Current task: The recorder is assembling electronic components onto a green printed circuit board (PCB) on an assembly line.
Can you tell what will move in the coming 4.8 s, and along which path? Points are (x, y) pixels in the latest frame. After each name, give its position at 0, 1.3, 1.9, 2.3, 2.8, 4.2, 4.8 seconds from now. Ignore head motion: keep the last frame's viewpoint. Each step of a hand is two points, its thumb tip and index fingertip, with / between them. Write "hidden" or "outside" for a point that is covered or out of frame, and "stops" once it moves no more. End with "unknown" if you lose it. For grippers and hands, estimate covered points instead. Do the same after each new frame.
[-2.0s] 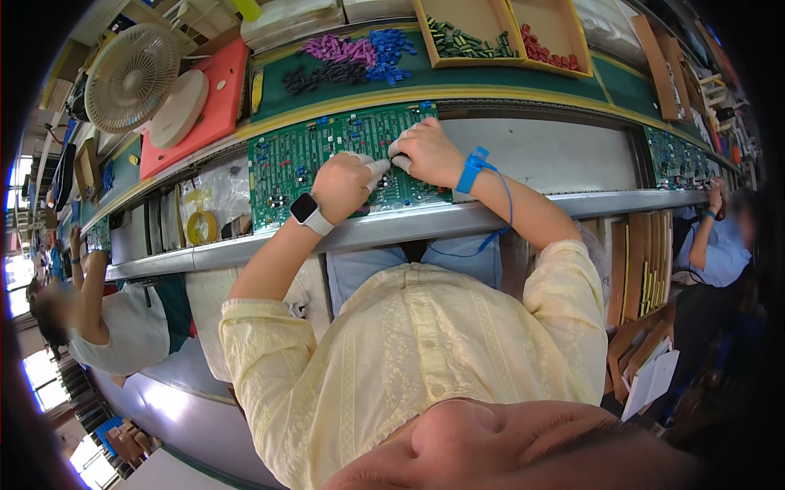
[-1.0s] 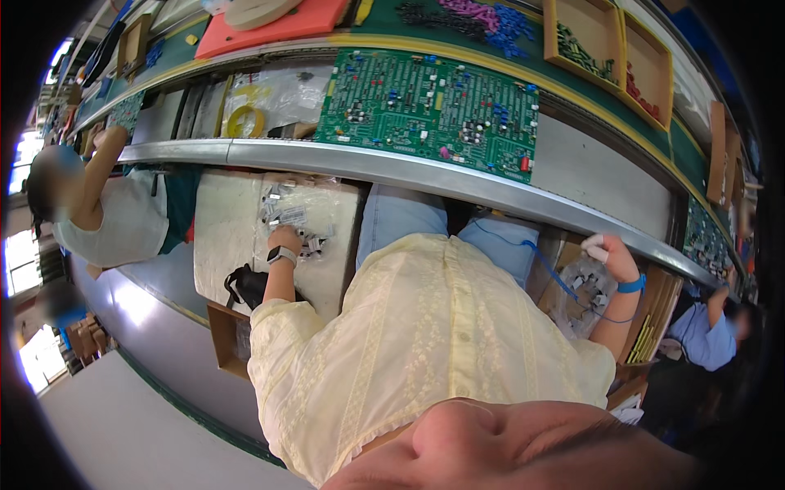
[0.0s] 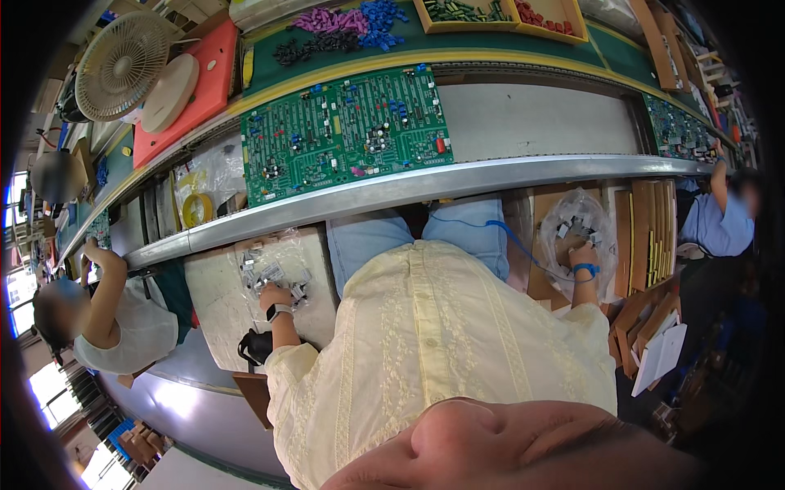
green printed circuit board: (342, 131) (342, 131) (342, 131) (342, 131) (342, 131) (351, 129) (405, 121)
silver and black connector: hidden hidden (581, 238) (473, 148) (430, 132) hidden hidden
left hand: (281, 289)/(272, 288) (342, 173)/(349, 164) (338, 177)/(350, 168) (349, 171)/(357, 164) (272, 172)/(260, 142) (265, 170)/(250, 154) (369, 65)/(368, 56)
right hand: (571, 248)/(586, 244) (575, 251)/(577, 249) (575, 237)/(574, 228) (479, 157)/(464, 137) (440, 140)/(420, 123) (432, 119)/(407, 105) (393, 50)/(393, 46)

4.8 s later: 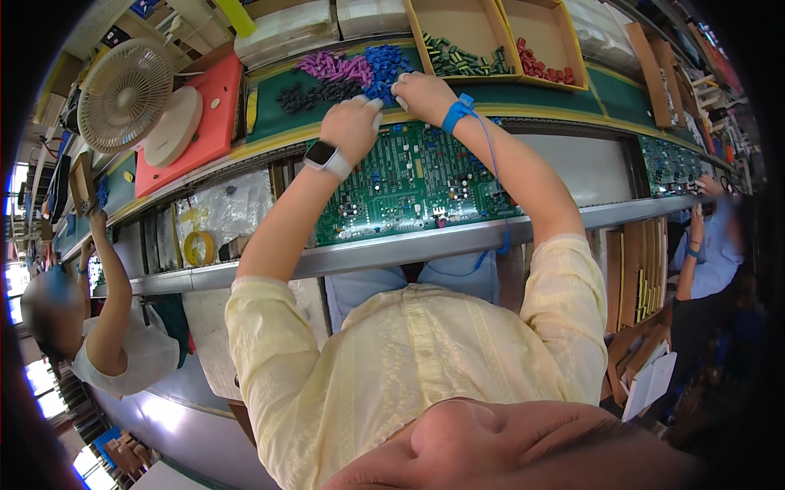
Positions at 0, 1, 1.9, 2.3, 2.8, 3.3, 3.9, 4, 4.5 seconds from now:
blue capacitor: hidden hidden hidden (412, 99) (411, 102) (405, 113) (383, 133) (377, 142) (367, 159)
left hand: (376, 118)/(376, 107) (356, 158)/(357, 150) (362, 165)/(362, 159) stops
right hand: (400, 100)/(400, 95) (382, 166)/(375, 162) (400, 119)/(402, 113) (410, 106)/(416, 99) (411, 106)/(415, 100) (408, 117)/(410, 112) (390, 131)/(385, 126) (385, 142)/(379, 138) (374, 160)/(368, 157)

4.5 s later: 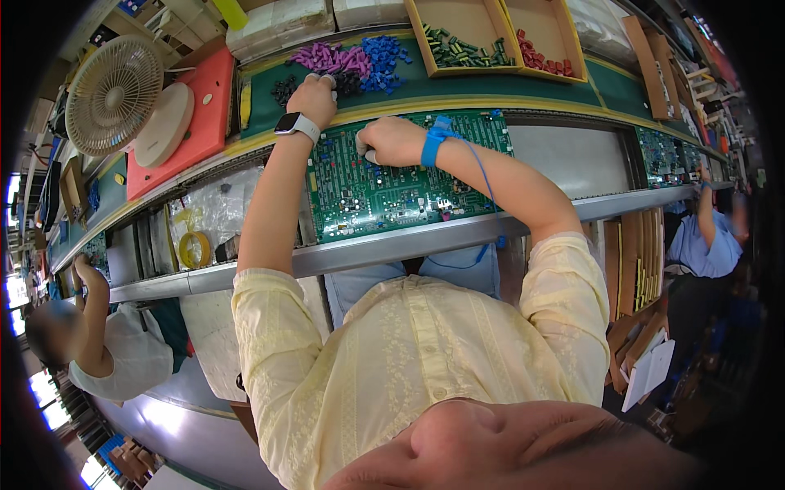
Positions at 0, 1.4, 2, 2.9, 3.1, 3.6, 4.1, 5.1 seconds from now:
dark green capacitor: hidden hidden (456, 47) (376, 153) (369, 175) (367, 178) (368, 178) hidden
left hand: (332, 94)/(329, 86) (346, 188)/(348, 180) (359, 186)/(359, 180) (354, 169)/(355, 158) (352, 188)/(358, 171) (358, 191)/(357, 181) (360, 193)/(359, 186) (350, 198)/(348, 190)
right hand: (371, 155)/(365, 153) (468, 55)/(473, 48) (457, 51)/(459, 42) (385, 167)/(373, 149) (380, 181)/(374, 172) (376, 177)/(375, 171) (375, 178)/(374, 172) (522, 54)/(529, 55)

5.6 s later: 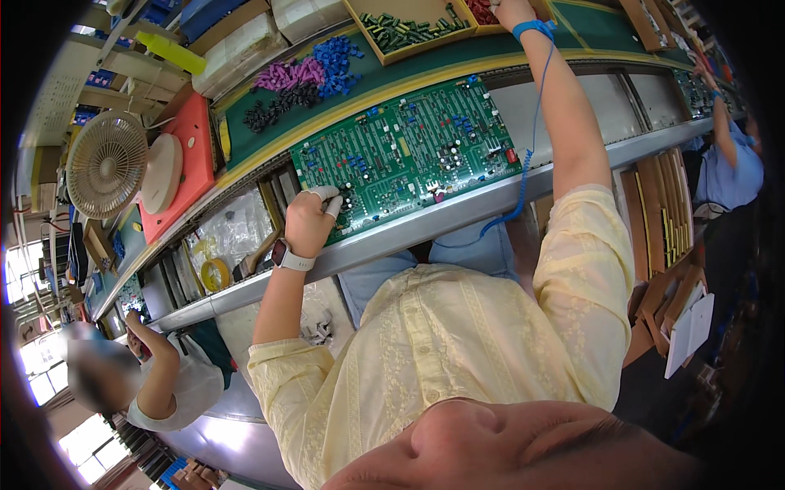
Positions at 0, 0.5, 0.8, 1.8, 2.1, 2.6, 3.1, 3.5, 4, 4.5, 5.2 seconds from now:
green printed circuit board: (400, 151) (400, 151) (400, 151) (400, 151) (394, 160) (391, 159) (385, 166) stops
red rectangular component: hidden (452, 24) (431, 72) (394, 191) (396, 194) stops
pink capacitor: hidden hidden hidden hidden (249, 88) (311, 230) (320, 241) stops
right hand: (489, 5)/(495, 6) (442, 30)/(443, 22) (422, 78)/(418, 67) (414, 194)/(407, 183) (417, 194)/(409, 182) (417, 192)/(409, 179) (558, 211)/(556, 206) (580, 243)/(591, 231) (582, 242)/(587, 236) (596, 211)/(598, 208) (388, 195)/(376, 177)

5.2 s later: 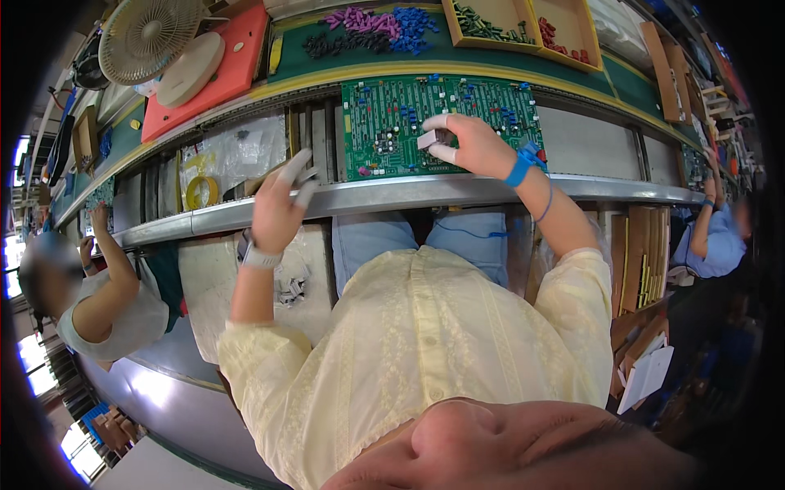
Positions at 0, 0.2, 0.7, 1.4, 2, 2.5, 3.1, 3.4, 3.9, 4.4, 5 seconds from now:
green printed circuit board: (445, 122) (445, 122) (445, 122) (445, 122) (445, 122) (521, 123) (629, 142) (653, 149) (665, 156) stops
silver and black connector: (429, 140) (430, 139) (427, 140) (425, 141) (427, 142) (509, 139) (509, 139) hidden hidden hidden hidden
small silver connector: (304, 175) (347, 156) (351, 163) (355, 168) (354, 167) hidden hidden hidden hidden hidden hidden
left hand: (309, 185)/(306, 165) (349, 162)/(353, 151) (348, 170)/(355, 158) (349, 173)/(357, 164) (352, 172)/(357, 163) (439, 163)/(445, 154) (494, 143)/(502, 128) (425, 124)/(426, 113) (394, 125)/(393, 116) (405, 123)/(401, 118) (318, 35)/(308, 29)
right hand: (434, 151)/(427, 131) (432, 148)/(429, 131) (435, 155)/(421, 132) (432, 153)/(423, 131) (434, 154)/(425, 133) (418, 223)/(420, 199) (570, 173)/(578, 165) (620, 168)/(626, 167) (580, 117)/(584, 113) (444, 91)/(444, 62) (437, 90)/(438, 64)

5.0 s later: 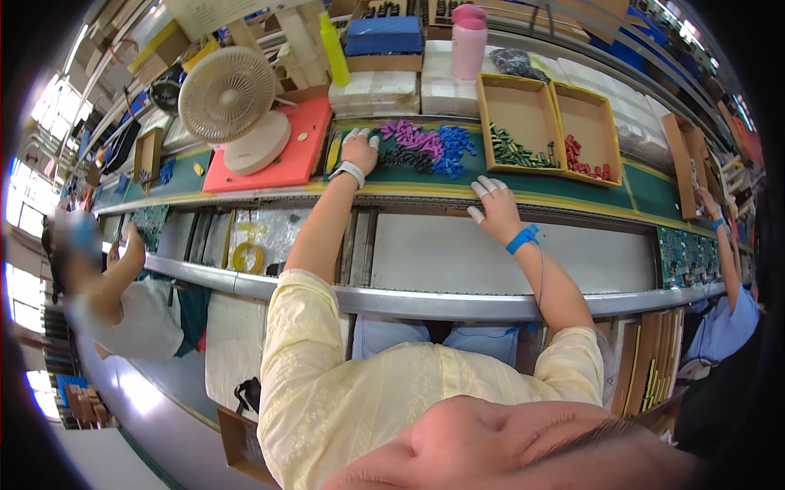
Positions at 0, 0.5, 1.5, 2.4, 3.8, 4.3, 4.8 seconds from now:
left hand: (374, 138)/(366, 130) (376, 135)/(372, 130) (281, 249)/(274, 233) (310, 375)/(305, 367) (299, 383)/(292, 375) (295, 364)/(288, 354) (278, 359)/(269, 352)

